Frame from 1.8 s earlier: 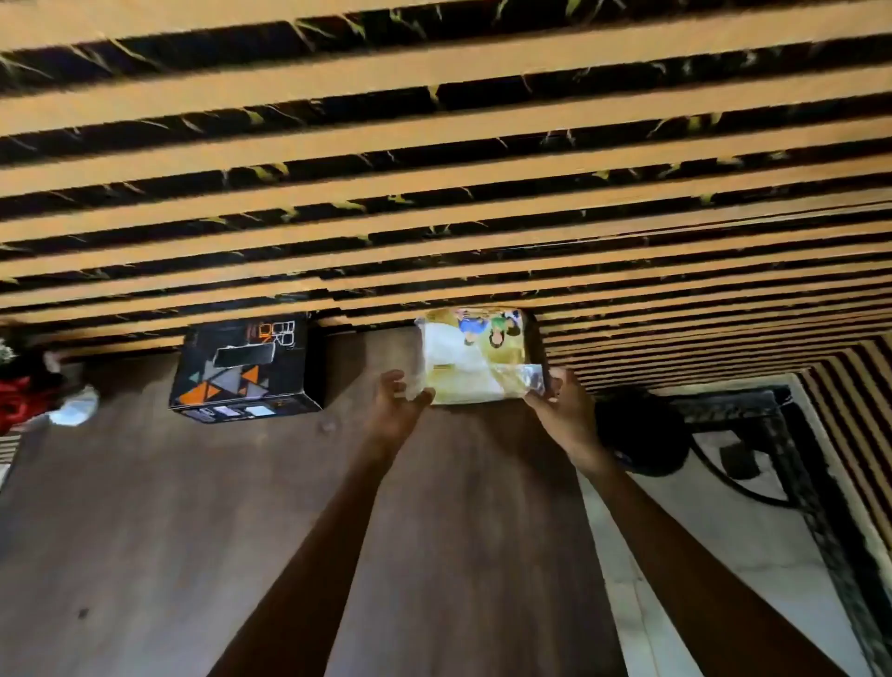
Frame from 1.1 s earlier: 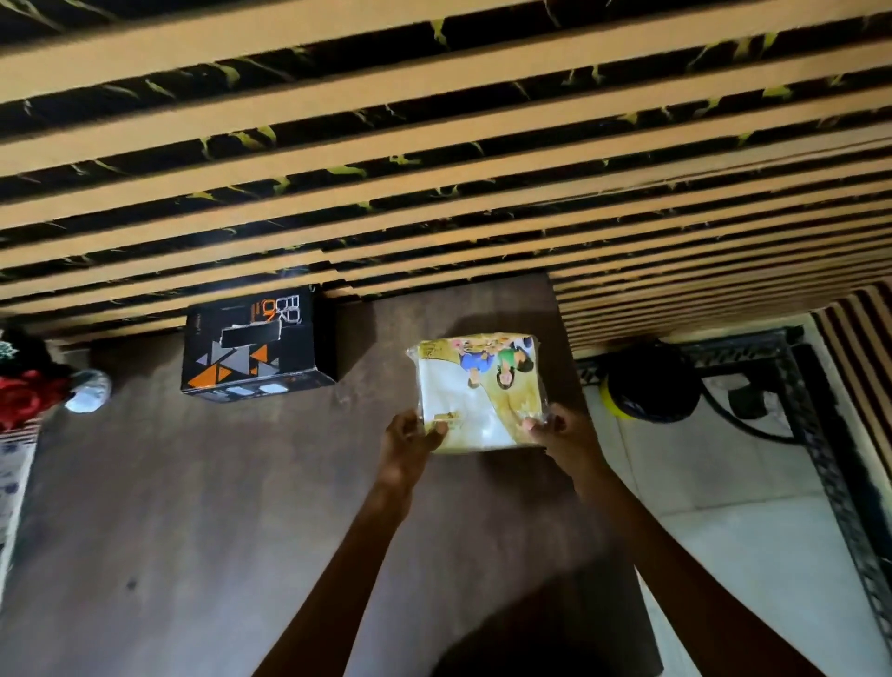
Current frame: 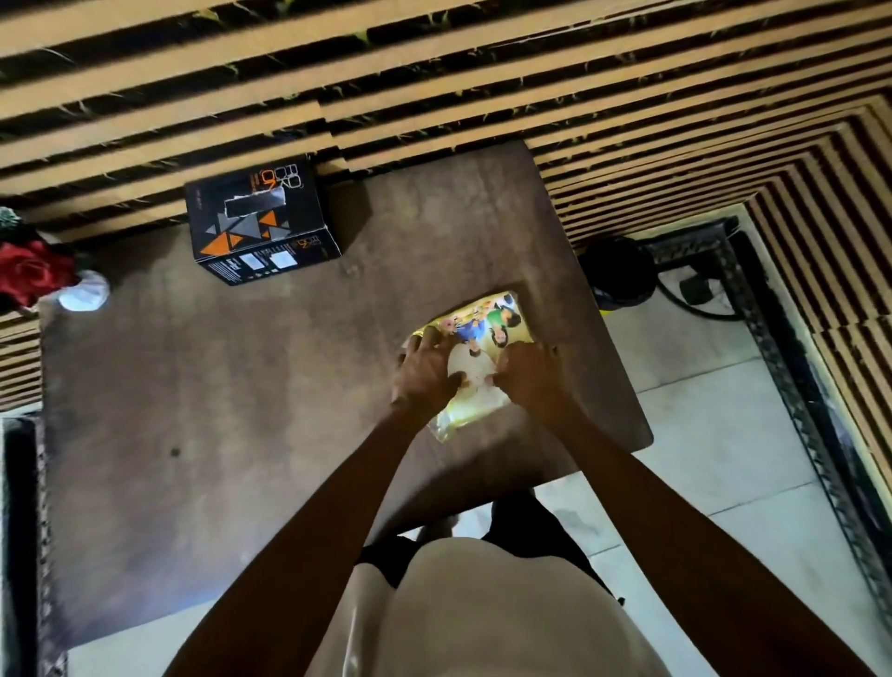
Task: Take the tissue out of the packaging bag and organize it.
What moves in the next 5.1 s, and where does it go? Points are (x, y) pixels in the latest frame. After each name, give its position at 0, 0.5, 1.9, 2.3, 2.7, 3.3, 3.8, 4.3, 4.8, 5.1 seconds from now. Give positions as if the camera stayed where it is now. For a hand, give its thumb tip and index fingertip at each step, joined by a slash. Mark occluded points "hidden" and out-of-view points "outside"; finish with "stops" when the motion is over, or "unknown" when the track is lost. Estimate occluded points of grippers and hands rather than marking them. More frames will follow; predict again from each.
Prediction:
clear plastic packaging bag with yellow print: (474, 357) (477, 358) (515, 341) (499, 339) (499, 336) (465, 312) (469, 327) (468, 329) stops
stack of white tissues with orange border: (474, 367) (478, 368) (509, 344) (489, 342) (490, 337) (602, 319) (573, 335) (541, 333) (532, 331) (528, 333)
left hand: (464, 374)/(455, 334) (469, 370)/(456, 333) (538, 368)/(534, 373) (441, 335)/(438, 349) (435, 337)/(439, 337) (395, 315)/(386, 318) (409, 331)/(402, 345) (409, 345)/(409, 344) stops
right hand: (481, 376)/(503, 362) (520, 390)/(519, 386) (541, 356)/(547, 360) (505, 341)/(512, 329) (509, 330)/(511, 331) (626, 330)/(627, 306) (596, 340)/(591, 320) (558, 330)/(561, 319) (550, 326)/(538, 317) (547, 325)/(546, 317)

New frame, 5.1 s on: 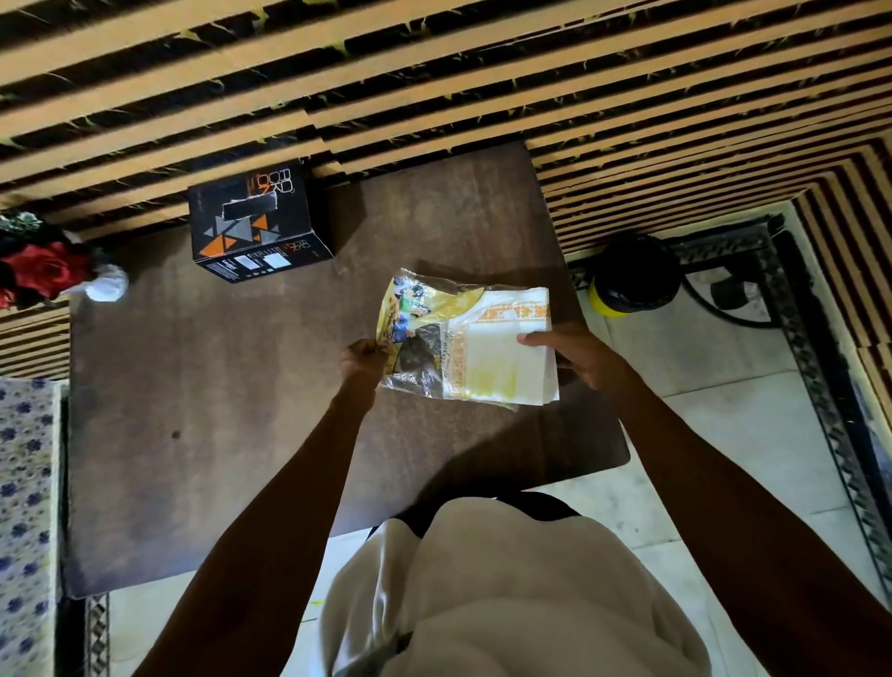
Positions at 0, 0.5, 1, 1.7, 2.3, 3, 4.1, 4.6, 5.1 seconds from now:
clear plastic packaging bag with yellow print: (446, 339) (465, 331) (454, 331) (435, 316) (431, 301) (460, 299) (470, 318) stops
stack of white tissues with orange border: (500, 345) (539, 338) (560, 338) (538, 303) (491, 349) (496, 374) (495, 412) (492, 409) (489, 418)
left hand: (388, 346)/(389, 350) (401, 349)/(397, 343) (391, 353)/(381, 349) (417, 346)/(402, 348) (412, 349)/(410, 346) (417, 356)/(418, 355) (428, 404)/(425, 386) (432, 395)/(424, 378) (428, 395)/(422, 381)
right hand: (517, 339)/(521, 329) (558, 326)/(565, 316) (586, 326)/(580, 307) (577, 298)/(555, 286) (517, 352)/(507, 344) (522, 372)/(508, 355) (518, 389)/(506, 386) (505, 376)/(508, 365) (511, 389)/(501, 394)

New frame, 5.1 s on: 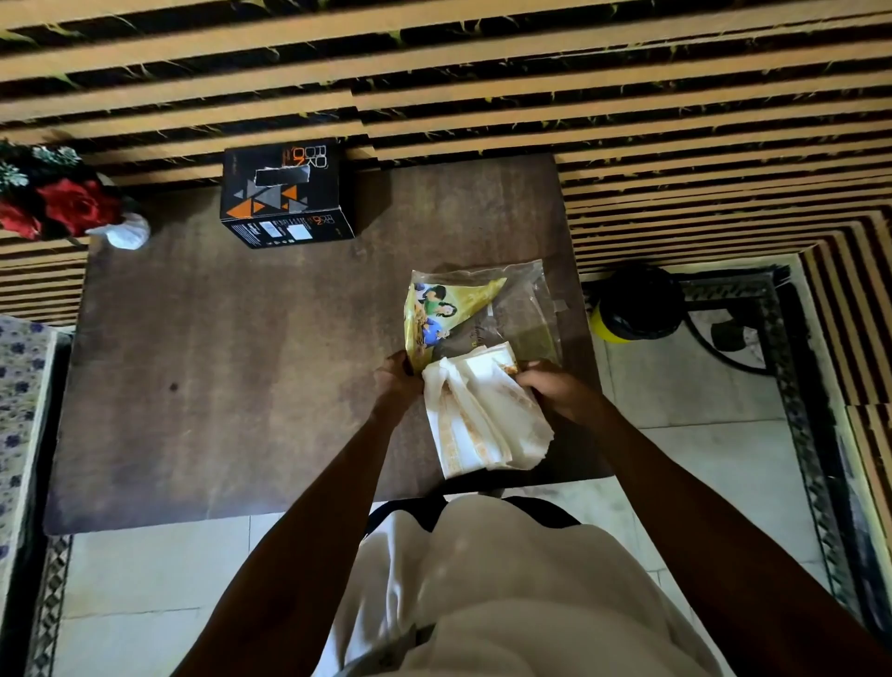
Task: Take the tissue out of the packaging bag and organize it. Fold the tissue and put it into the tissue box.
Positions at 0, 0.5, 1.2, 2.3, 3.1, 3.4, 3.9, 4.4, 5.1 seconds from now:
stack of white tissues with orange border: (485, 412) (503, 399) (512, 395) (508, 400) stops
left hand: (429, 382)/(424, 368) (430, 382)/(424, 364) (541, 449)/(516, 396) (519, 381)/(509, 336) (505, 371)/(505, 348) (503, 373)/(501, 339) (492, 401)/(490, 361) (408, 291)/(409, 302) (281, 214)/(278, 188)
right hand: (511, 386)/(500, 390) (526, 363)/(526, 375) (528, 355)/(538, 372) (577, 342)/(557, 362) (557, 384)/(553, 377) (550, 378)/(554, 374) (543, 380)/(547, 369) (440, 310)/(443, 306) (317, 212)/(340, 191)

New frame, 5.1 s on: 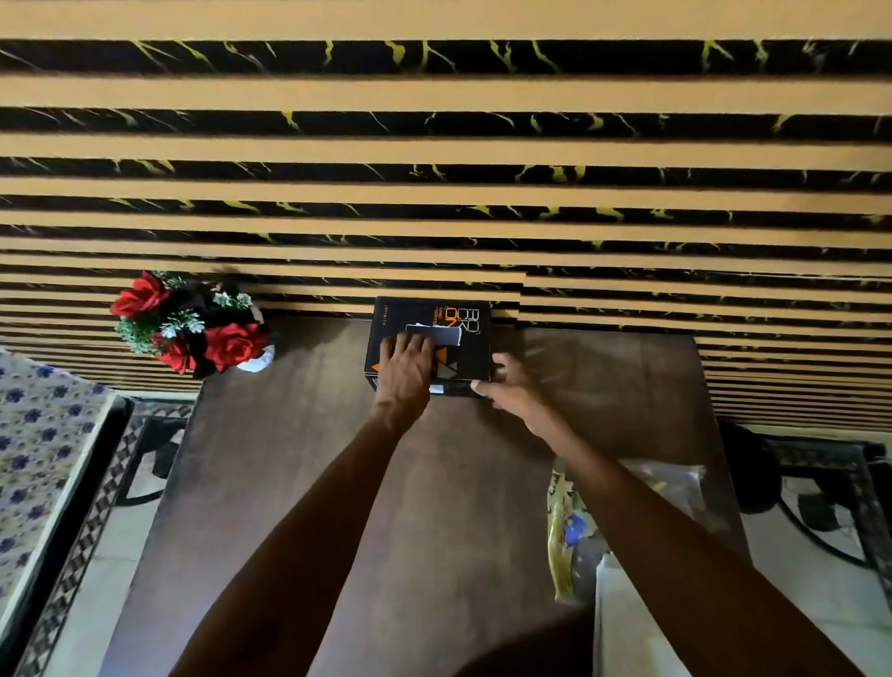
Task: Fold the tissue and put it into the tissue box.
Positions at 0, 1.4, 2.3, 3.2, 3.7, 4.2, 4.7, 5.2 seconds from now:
stack of white tissues with orange border: (638, 628) (638, 628) (638, 628) (638, 628) (680, 656) (651, 627) (636, 633) (596, 578)
black tissue box with orange and grey triangles: (429, 345) (395, 573) (390, 578) (400, 573) (399, 579) (390, 589) (395, 586) (399, 587)
left hand: (427, 374)/(429, 348) outside/(413, 546) outside/(409, 543) outside/(425, 545) (494, 637)/(493, 570) (520, 659)/(502, 551) outside/(506, 551) outside/(496, 543)
right hand: (472, 385)/(490, 358) (451, 653)/(486, 588) (441, 652)/(459, 530) (496, 607)/(501, 587) (609, 610)/(630, 588) (692, 662)/(706, 649) outside/(694, 644) outside/(658, 656)

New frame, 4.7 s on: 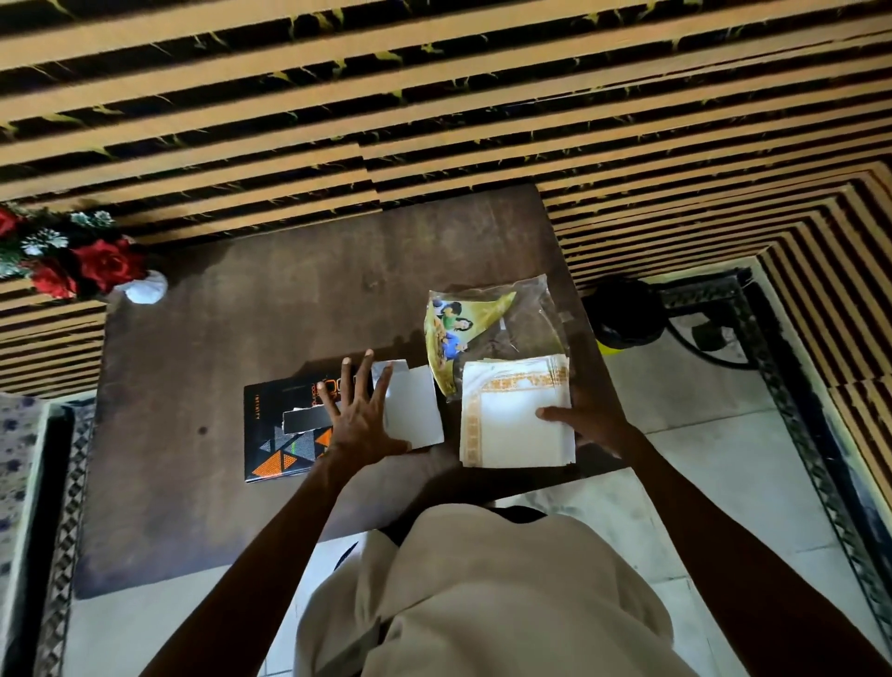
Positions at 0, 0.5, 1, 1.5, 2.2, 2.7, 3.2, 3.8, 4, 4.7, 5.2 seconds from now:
stack of white tissues with orange border: (517, 412) (459, 366) (417, 422) (406, 411) (397, 423) (401, 442) (397, 440) (388, 425) (386, 426) (397, 407) (389, 443)
black tissue box with orange and grey triangles: (312, 424) (314, 423) (280, 433) (278, 435) (271, 433) (267, 434) stops
left hand: (415, 450)/(387, 363) (406, 454)/(377, 359) (370, 465)/(350, 370) (359, 442)/(358, 427) (364, 451)/(343, 376) (340, 410)/(331, 376) (336, 410)/(334, 383) (352, 445)/(340, 380) (341, 423)/(336, 379) (333, 399)/(327, 382) (343, 409)/(324, 385)
right hand: (535, 412)/(540, 388) (489, 404)/(485, 376) (443, 422)/(444, 385) (422, 414)/(431, 387) (407, 425)/(418, 393) (416, 445)/(418, 413) (413, 437)/(411, 412) (399, 425)/(406, 398) (399, 427)/(403, 399) (415, 428)/(415, 402) (406, 459)/(408, 420)

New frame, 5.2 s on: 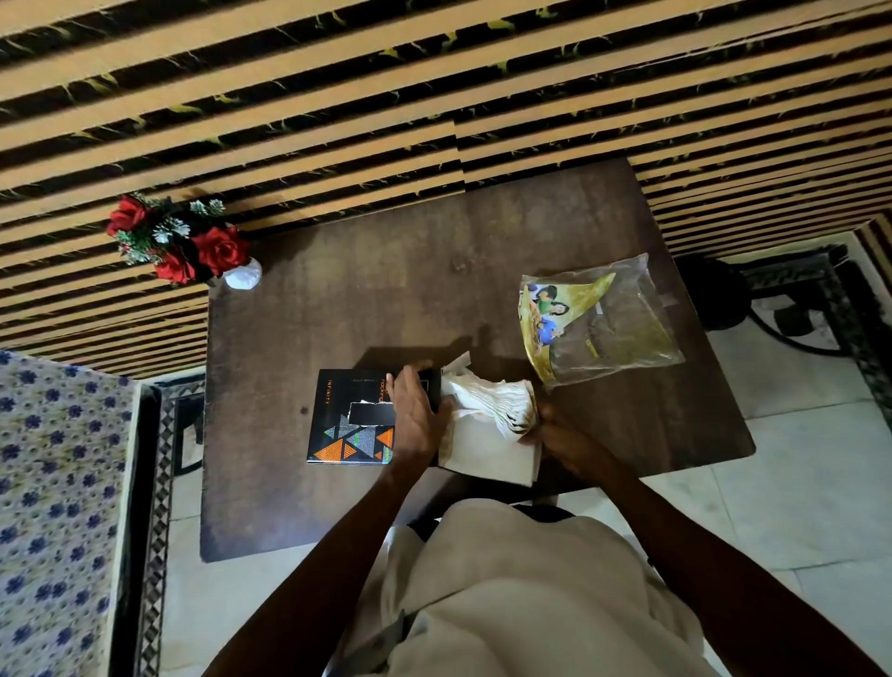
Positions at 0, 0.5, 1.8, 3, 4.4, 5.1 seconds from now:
stack of white tissues with orange border: (491, 427) (492, 436) (487, 441) (480, 434) (457, 427) (458, 426)
black tissue box with orange and grey triangles: (372, 415) (373, 416) (368, 418) (363, 418) (357, 411) (354, 414)
left hand: (448, 393)/(429, 368) (466, 435)/(463, 361) (452, 403)/(432, 358) (432, 385)/(436, 377) (429, 474)/(429, 364) (427, 474)/(420, 368)
right hand: (512, 444)/(508, 404) (509, 455)/(502, 407) (483, 412)/(457, 376) (509, 431)/(504, 400) (457, 421)/(466, 406) (460, 406)/(470, 391)

